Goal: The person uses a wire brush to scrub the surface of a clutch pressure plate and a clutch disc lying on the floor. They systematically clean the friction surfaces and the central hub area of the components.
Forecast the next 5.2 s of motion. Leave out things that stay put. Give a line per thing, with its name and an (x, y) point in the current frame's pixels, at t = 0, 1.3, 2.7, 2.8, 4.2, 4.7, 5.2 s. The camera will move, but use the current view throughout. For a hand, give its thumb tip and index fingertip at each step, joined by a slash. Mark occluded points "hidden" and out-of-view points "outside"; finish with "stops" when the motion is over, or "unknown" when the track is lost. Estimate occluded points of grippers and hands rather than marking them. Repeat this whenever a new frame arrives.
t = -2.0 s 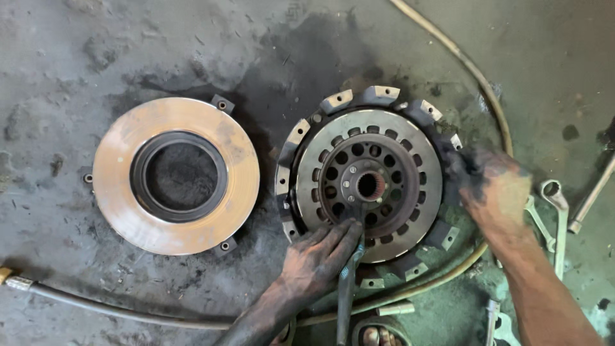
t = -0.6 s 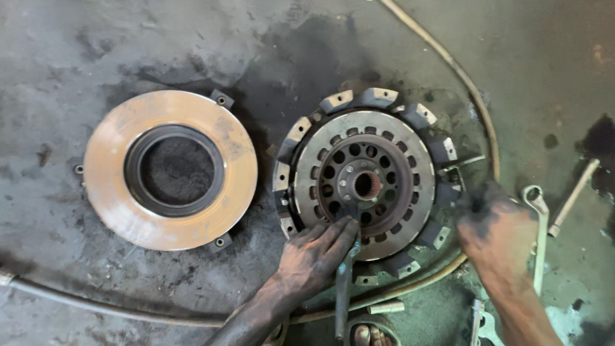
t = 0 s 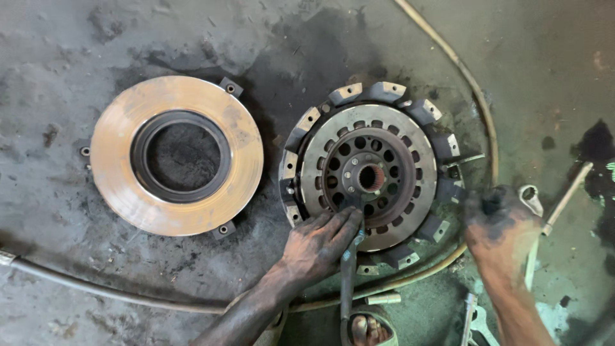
flat dark metal scraper strip: (459, 210) (452, 209) (445, 202) (443, 209) (445, 211) (444, 204) (457, 191)
right hand: (472, 199)/(480, 208) (458, 207)/(464, 205) (449, 200)/(458, 205) (450, 201)/(459, 206) (452, 207)/(451, 205) (447, 202)/(449, 204) (465, 194)/(464, 198)

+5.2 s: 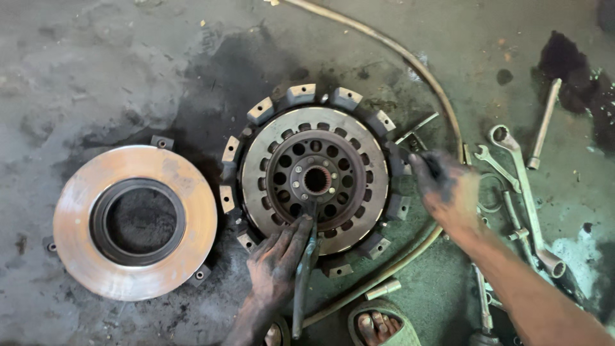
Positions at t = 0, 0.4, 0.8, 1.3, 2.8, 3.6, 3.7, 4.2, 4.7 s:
blue-green handled brush: (305, 263) (303, 266) (300, 261) (299, 260) (201, 219) (194, 219) (193, 224) (196, 222) (235, 177)
flat dark metal scraper strip: (407, 163) (404, 169) (396, 197) (391, 197) (396, 66) (369, 79) (360, 78) (382, 87) (462, 175)
clutch assembly with lugged rim and splined hub: (316, 180) (316, 180) (316, 180) (316, 180) (316, 180) (308, 183) (301, 183) (315, 191) (279, 181)
left hand: (310, 249)/(304, 216) (311, 245)/(305, 216) (308, 244)/(301, 215) (304, 246)/(298, 214) (206, 211)/(197, 191) (188, 223)/(189, 205) (185, 224)/(187, 205) (193, 204)/(213, 184) (240, 168)/(247, 163)
right hand: (416, 164)/(418, 167) (408, 173)/(409, 164) (407, 185)/(412, 188) (399, 193)/(407, 184) (408, 92)/(404, 93) (390, 88)/(375, 104) (381, 89)/(367, 98) (405, 114)/(394, 113) (434, 219)/(444, 204)

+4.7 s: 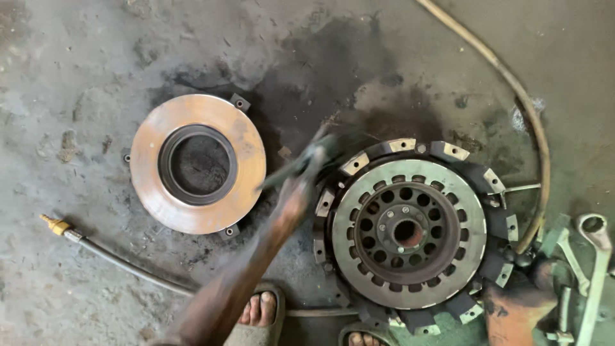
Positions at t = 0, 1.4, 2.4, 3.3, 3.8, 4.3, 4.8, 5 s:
blue-green handled brush: (303, 163) hidden (314, 197) (312, 192) (319, 192) (318, 197) (319, 194) (319, 192)
flat dark metal scraper strip: (554, 238) (494, 312) (425, 277) (400, 279) (404, 277) (408, 282) (415, 269) (418, 267)
left hand: (316, 160)/(316, 149) (250, 194)/(262, 140) (345, 209)/(339, 208) (343, 204)/(334, 201) (343, 206)/(335, 193) (344, 208)/(330, 174) (345, 208)/(335, 187) (342, 208)/(333, 185)
right hand: (500, 272)/(517, 260) (489, 322)/(490, 294) (426, 291)/(420, 257) (405, 278)/(396, 273) (403, 277)/(395, 270) (414, 283)/(393, 270) (432, 276)/(412, 268) (429, 276)/(410, 267)

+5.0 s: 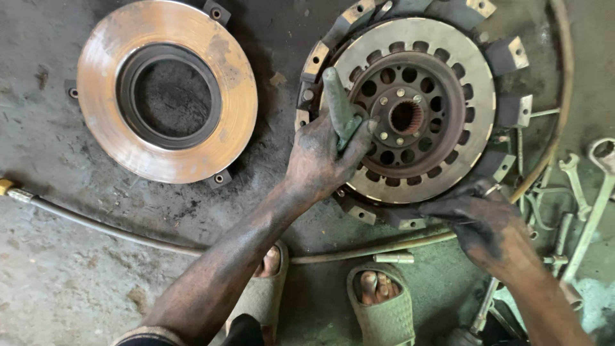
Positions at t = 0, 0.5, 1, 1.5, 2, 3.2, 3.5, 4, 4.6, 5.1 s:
flat dark metal scraper strip: (437, 211) (459, 205) (461, 203) (472, 199) (474, 196) (532, 110) (532, 110) (519, 118) (514, 126) (593, 124)
left hand: (368, 132)/(358, 109) (369, 131)/(350, 89) (366, 140)/(332, 88) (368, 134)/(358, 116) (369, 137)/(361, 127) (371, 136)/(359, 131) (374, 142)/(342, 87) (371, 138)/(359, 127) (373, 138)/(357, 129) (372, 139)/(360, 132)
right hand: (448, 222)/(429, 210) (504, 219)/(468, 203) (489, 214)/(467, 193) (505, 211)/(474, 194) (505, 199)/(473, 185) (512, 152)/(523, 144) (510, 153)/(533, 142) (503, 149)/(518, 139) (504, 152)/(512, 149) (557, 129)/(560, 129)

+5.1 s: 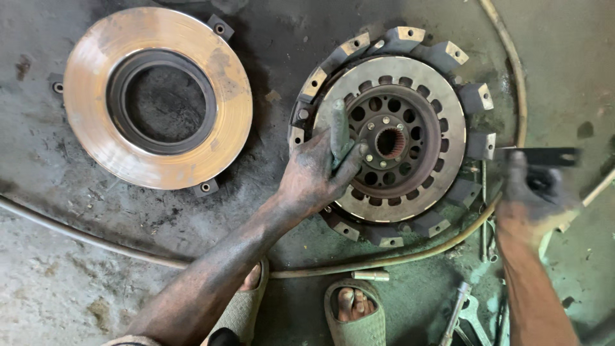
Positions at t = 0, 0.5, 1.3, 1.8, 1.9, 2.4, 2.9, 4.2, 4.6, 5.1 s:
blue-green handled brush: (339, 136) (338, 135) (340, 142) (342, 141) (338, 141) (337, 138) (341, 142) (379, 229) (451, 149) (452, 120)
flat dark metal scraper strip: (540, 157) (538, 153) (516, 147) (505, 148) (491, 146) (497, 142) (509, 169) hidden (254, 244) (254, 244)
left hand: (363, 152)/(351, 146) (361, 153)/(347, 144) (362, 156)/(349, 150) (362, 158)/(349, 151) (362, 155)/(352, 147) (360, 157)/(348, 149) (366, 154)/(354, 151) (346, 244)/(368, 202) (348, 264)/(356, 197) (220, 236)/(227, 210)
right hand: (513, 158)/(515, 159) (511, 159)/(519, 166) (504, 154)/(501, 160) (490, 154)/(491, 161) (491, 155)/(494, 160) (484, 161)/(486, 170) (490, 171)/(496, 171) (366, 275)/(374, 223) (459, 164)/(463, 146) (466, 125)/(458, 118)

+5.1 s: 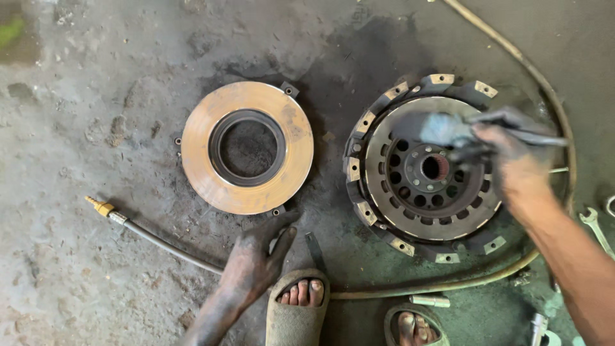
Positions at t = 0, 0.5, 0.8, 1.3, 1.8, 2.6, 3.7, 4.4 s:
blue-green handled brush: (466, 132) (443, 164) (446, 120) (429, 197) (438, 166) (442, 185) (473, 188) (533, 160)
left hand: (291, 231)/(295, 215) (214, 120)/(235, 109) (246, 80)/(262, 69) (293, 61)/(306, 47) (286, 70)/(296, 56) (289, 73)/(295, 58) (292, 72)/(294, 57) (297, 78)/(293, 61)
right hand: (477, 134)/(471, 129) (459, 158)/(452, 141) (451, 122)/(455, 115) (435, 187)/(438, 166) (444, 183)/(434, 169) (460, 180)/(451, 170) (485, 193)/(477, 180) (532, 185)/(528, 168)

